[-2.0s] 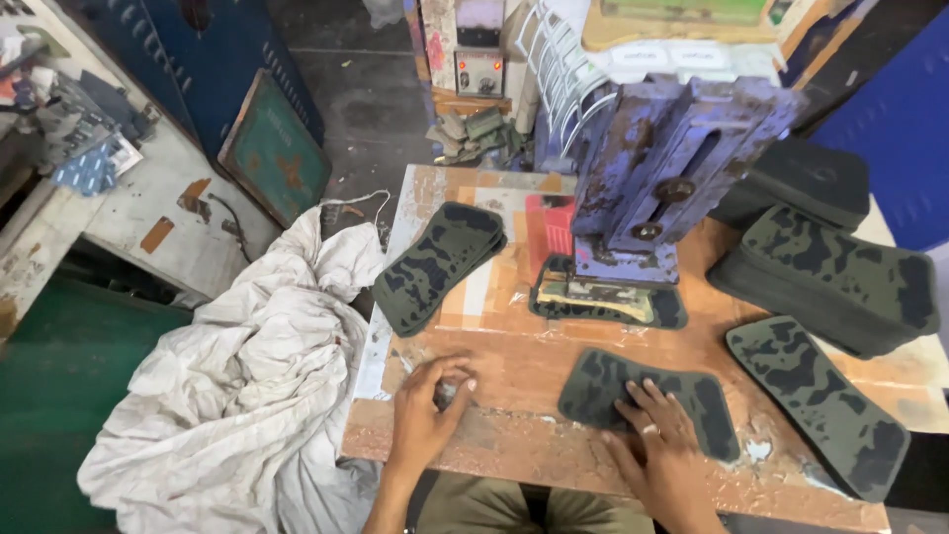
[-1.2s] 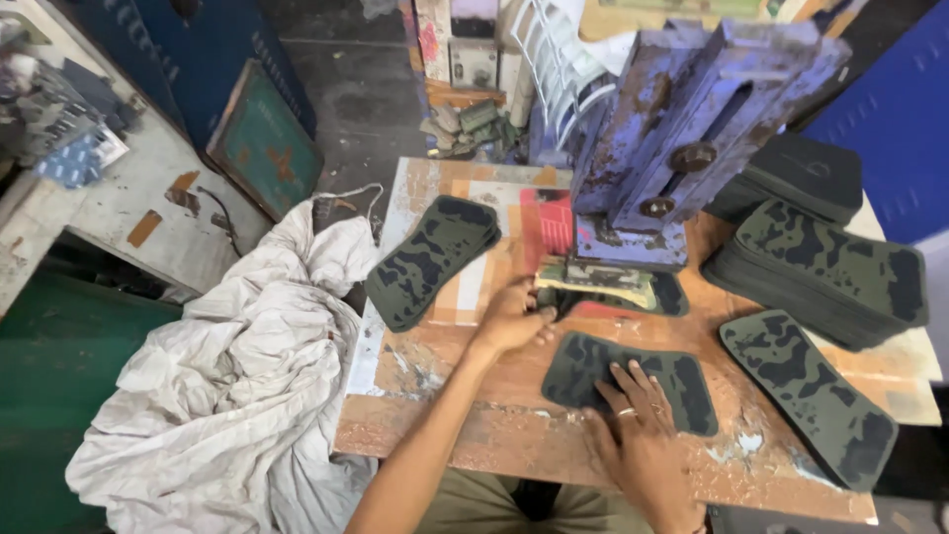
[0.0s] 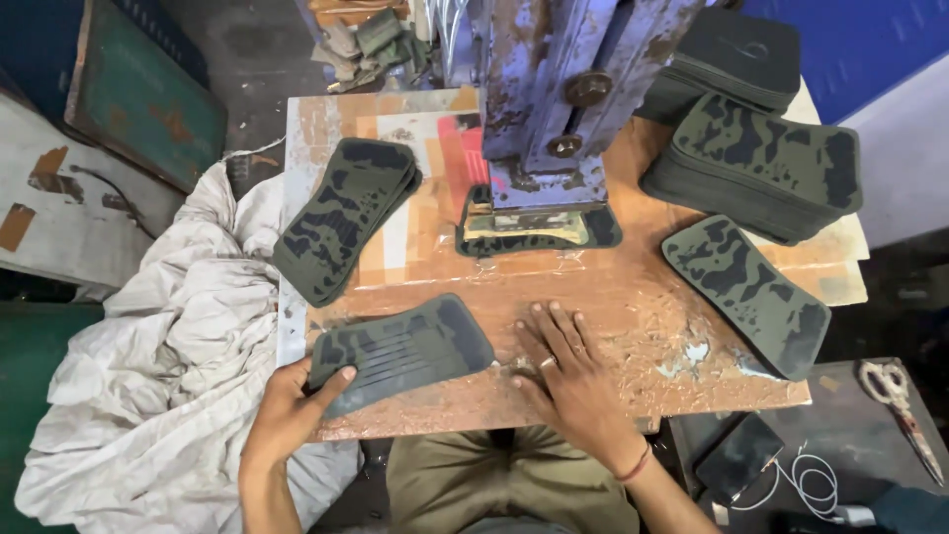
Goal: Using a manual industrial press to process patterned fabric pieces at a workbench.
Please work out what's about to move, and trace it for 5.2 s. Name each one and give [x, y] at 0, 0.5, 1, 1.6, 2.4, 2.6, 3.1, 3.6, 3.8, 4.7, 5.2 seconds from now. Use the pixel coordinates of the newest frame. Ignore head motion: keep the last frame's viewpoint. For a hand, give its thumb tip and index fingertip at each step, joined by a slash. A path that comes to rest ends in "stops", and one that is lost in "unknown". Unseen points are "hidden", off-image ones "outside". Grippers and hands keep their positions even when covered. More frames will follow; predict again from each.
camouflage fabric piece: [400, 355] [321, 226] [342, 218] [342, 218] [342, 218] [342, 218] [342, 218] hidden hidden hidden hidden
camouflage fabric piece: [538, 231] [538, 231] [538, 231] [539, 224] [402, 345] [403, 346] [398, 348] [340, 201] [343, 214] stops
camouflage fabric piece: [744, 295] [734, 296] [592, 336] [571, 324] [537, 234] [541, 233] [541, 233] [541, 233] [541, 233] [543, 233] [403, 348]
camouflage fabric piece: hidden hidden [746, 298] [746, 298] [746, 298] [746, 298] [746, 298] [746, 298] [756, 303] [571, 315] [542, 228]
left hand: [348, 375]/[348, 375] [298, 276]/[285, 258] [375, 298]/[348, 265] [476, 245]/[469, 220] [351, 366]/[357, 361] [353, 370]/[357, 363] [346, 371]/[348, 362] [320, 237]/[303, 217] [323, 275]/[268, 244] [476, 267]/[470, 239] [353, 374]/[353, 374]
right hand: [516, 379]/[521, 322] [674, 306]/[726, 254] [558, 373]/[573, 326] [532, 362]/[540, 319] [463, 310]/[480, 246] [482, 325]/[495, 264] [514, 388]/[520, 333] [707, 311]/[724, 282] [716, 321]/[733, 296] [524, 375]/[536, 338] [482, 306]/[493, 241]

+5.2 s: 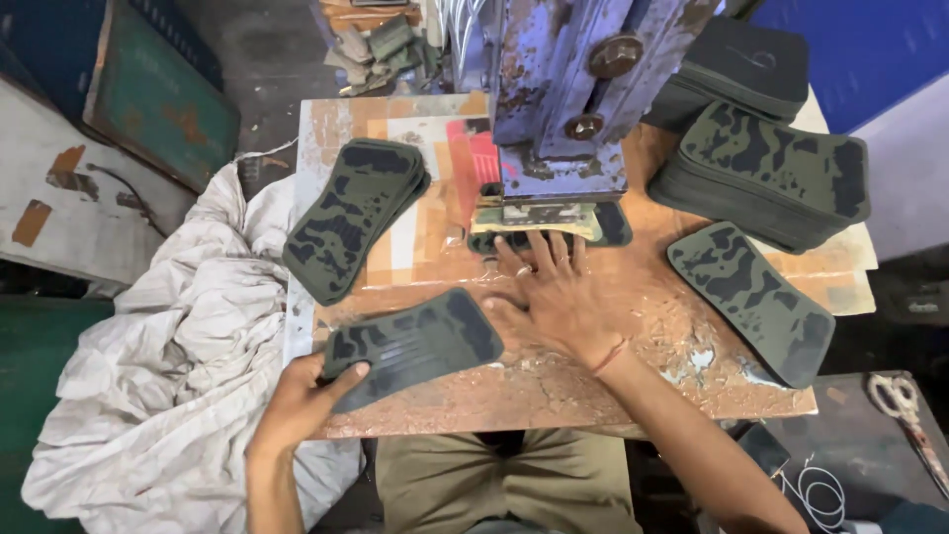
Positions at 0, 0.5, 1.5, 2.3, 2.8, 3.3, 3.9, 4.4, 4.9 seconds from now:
camouflage fabric piece: [411, 347] [408, 339] [346, 203] [351, 218] [351, 218] [351, 218] [351, 218] hidden hidden
camouflage fabric piece: [550, 231] [545, 227] [545, 227] [550, 227] [396, 352] [412, 351] [411, 343] [346, 196] [356, 215]
camouflage fabric piece: [750, 303] [750, 303] [737, 287] [584, 322] [565, 280] [538, 240] [545, 231] stops
camouflage fabric piece: hidden hidden hidden [748, 303] [748, 303] [748, 303] [748, 303] [743, 283] [588, 328]
left hand: [360, 372]/[360, 373] [357, 364]/[356, 371] [319, 243]/[302, 220] [484, 246]/[473, 215] [342, 398]/[347, 363] [362, 369]/[365, 364] [361, 370]/[365, 363] [315, 236]/[309, 218] [408, 295]/[377, 248]
right hand: [490, 307]/[502, 243] [507, 349]/[515, 288] [723, 300]/[737, 279] [545, 360]/[559, 338] [500, 371]/[518, 298] [472, 309]/[486, 251] [525, 387]/[527, 335] [718, 305]/[748, 273] [560, 371]/[572, 338]

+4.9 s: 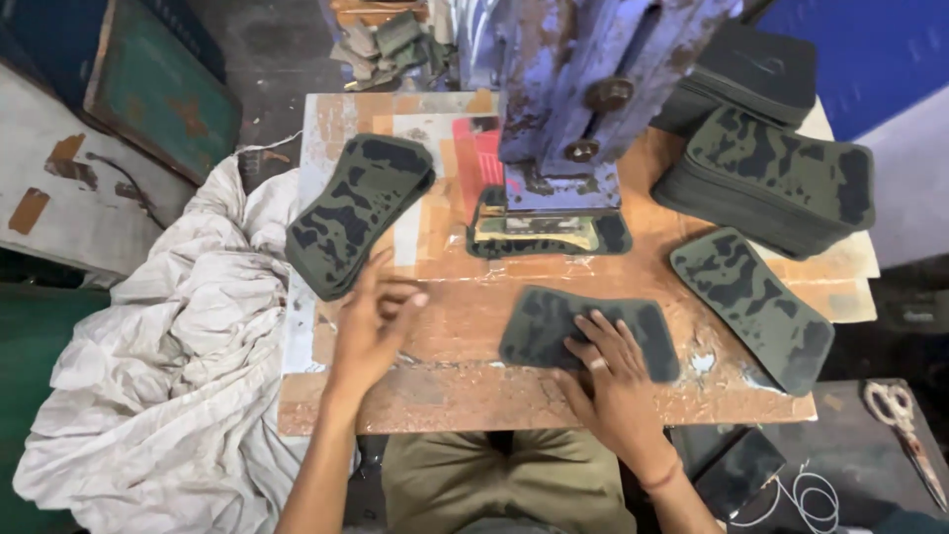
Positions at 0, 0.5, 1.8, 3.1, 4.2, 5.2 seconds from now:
camouflage fabric piece: [549, 234] [554, 231] [415, 350] [352, 218] [352, 218] hidden
camouflage fabric piece: [589, 334] [583, 327] [546, 242] [546, 242] [410, 357] [322, 218]
camouflage fabric piece: [752, 309] [752, 309] [752, 309] [585, 323] [546, 242] [545, 237]
left hand: [409, 297]/[378, 248] [489, 253]/[483, 229] [364, 378]/[367, 372] [457, 281]/[430, 237] [362, 375]/[365, 374] [300, 260]/[302, 248]
right hand: [560, 376]/[573, 343] [547, 366]/[559, 341] [527, 394]/[530, 340] [551, 361]/[564, 336] [473, 317]/[492, 254] [648, 333]/[692, 287]

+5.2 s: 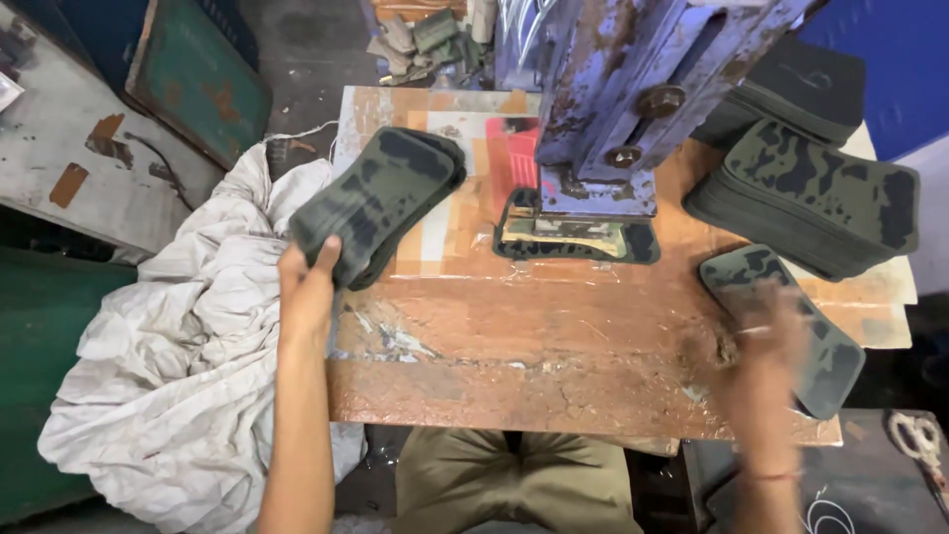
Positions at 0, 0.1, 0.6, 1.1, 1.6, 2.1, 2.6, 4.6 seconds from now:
camouflage fabric piece: [369, 199] [381, 192] [403, 203] [403, 203] [403, 203] [403, 203] [403, 203] hidden
camouflage fabric piece: [577, 239] [577, 239] [577, 239] [585, 230] [434, 327] [437, 333] [434, 332] [395, 199]
camouflage fabric piece: [780, 326] [779, 318] [653, 342] [618, 321] [612, 301] [582, 245] [577, 234] [577, 234]
camouflage fabric piece: hidden hidden [785, 333] [785, 333] [785, 333] [785, 333] [785, 333] [781, 296]
left hand: [340, 240]/[342, 230] [349, 223]/[345, 208] [391, 268]/[351, 229] [519, 246]/[509, 217] [381, 361]/[383, 332] [387, 354]/[392, 345] [386, 354]/[392, 345] unknown
right hand: [680, 338]/[728, 295] [729, 328]/[775, 294] [626, 380]/[637, 353] [575, 359]/[589, 333] [534, 395]/[554, 325] [506, 312]/[526, 257] [498, 331]/[510, 271] [751, 305]/[772, 274]

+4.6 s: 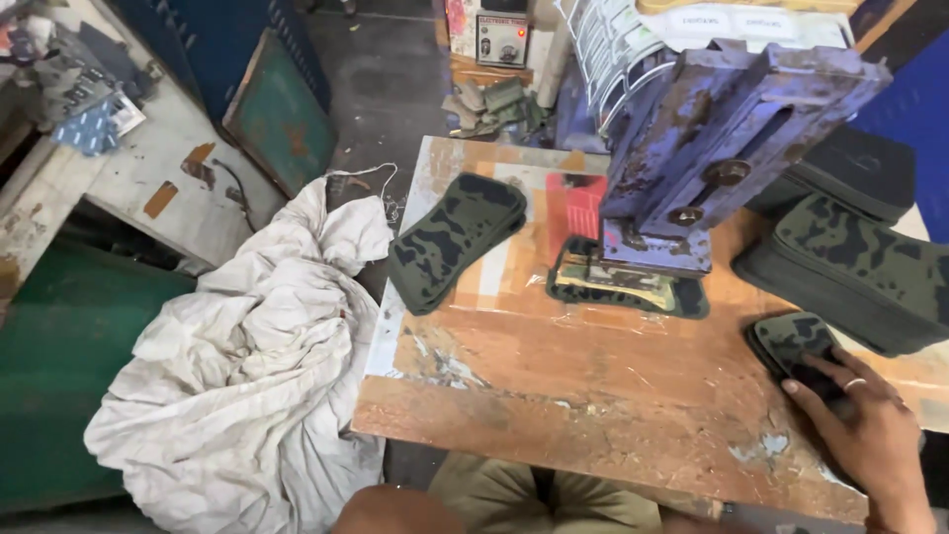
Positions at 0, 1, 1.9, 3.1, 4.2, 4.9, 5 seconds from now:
camouflage fabric piece: [627, 289] [626, 309] [466, 394] [448, 254] stops
camouflage fabric piece: [823, 383] [649, 395] [618, 308] [618, 308] [468, 387] [480, 385] [479, 382]
camouflage fabric piece: hidden [826, 421] [826, 421] [818, 413] [651, 370] [627, 301] [627, 301]
right hand: [792, 389]/[814, 359] [572, 457]/[597, 405] [557, 395]/[575, 340] [770, 410]/[792, 400] [569, 454]/[594, 385] [564, 409]/[581, 351] [576, 435]/[590, 378]

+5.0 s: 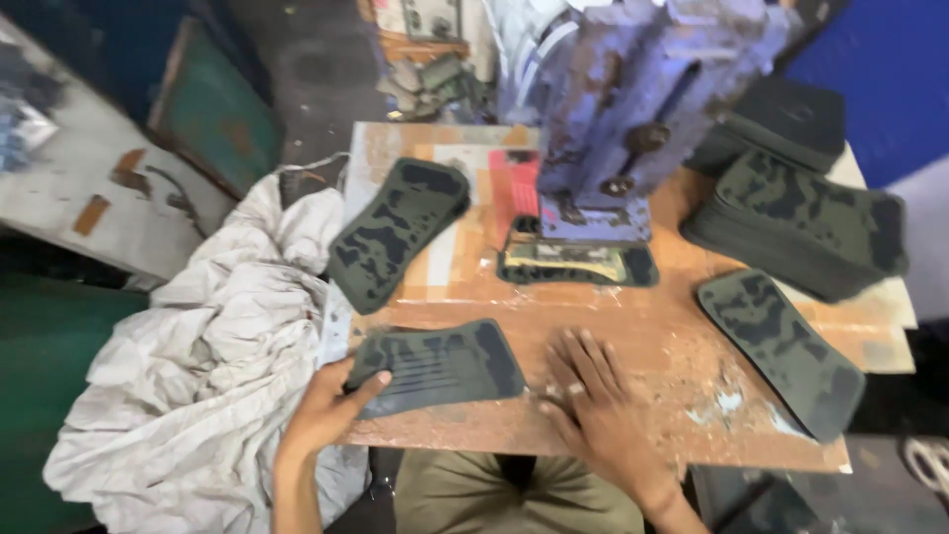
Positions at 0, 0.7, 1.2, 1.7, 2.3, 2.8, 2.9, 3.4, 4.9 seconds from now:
camouflage fabric piece: [434, 366] [364, 251] [404, 244] [404, 244] [404, 244] [404, 244] [404, 244] [404, 244] hidden
camouflage fabric piece: [577, 263] [577, 263] [577, 263] [583, 265] [432, 371] [439, 362] [439, 363] [436, 361] [386, 234]
camouflage fabric piece: [780, 352] [780, 341] [659, 355] [616, 358] [587, 281] [573, 265] [573, 265] [573, 265] [574, 255]
camouflage fabric piece: hidden hidden [782, 352] [782, 352] [782, 352] [782, 352] [782, 352] [782, 352] [618, 350]
left hand: [387, 379]/[389, 370] [336, 285]/[328, 264] [385, 299]/[354, 261] [511, 277]/[500, 248] [373, 393]/[373, 390] [387, 391]/[388, 390] [387, 388]/[388, 387] [385, 387]/[387, 380] [516, 273]/[511, 258]
right hand: [543, 402]/[551, 344] [728, 334]/[774, 296] [621, 393]/[633, 359] [569, 397]/[584, 366] [522, 373]/[538, 303] [518, 359]/[531, 299] [531, 387]/[540, 328] [551, 416]/[557, 364] [585, 384]/[599, 364]

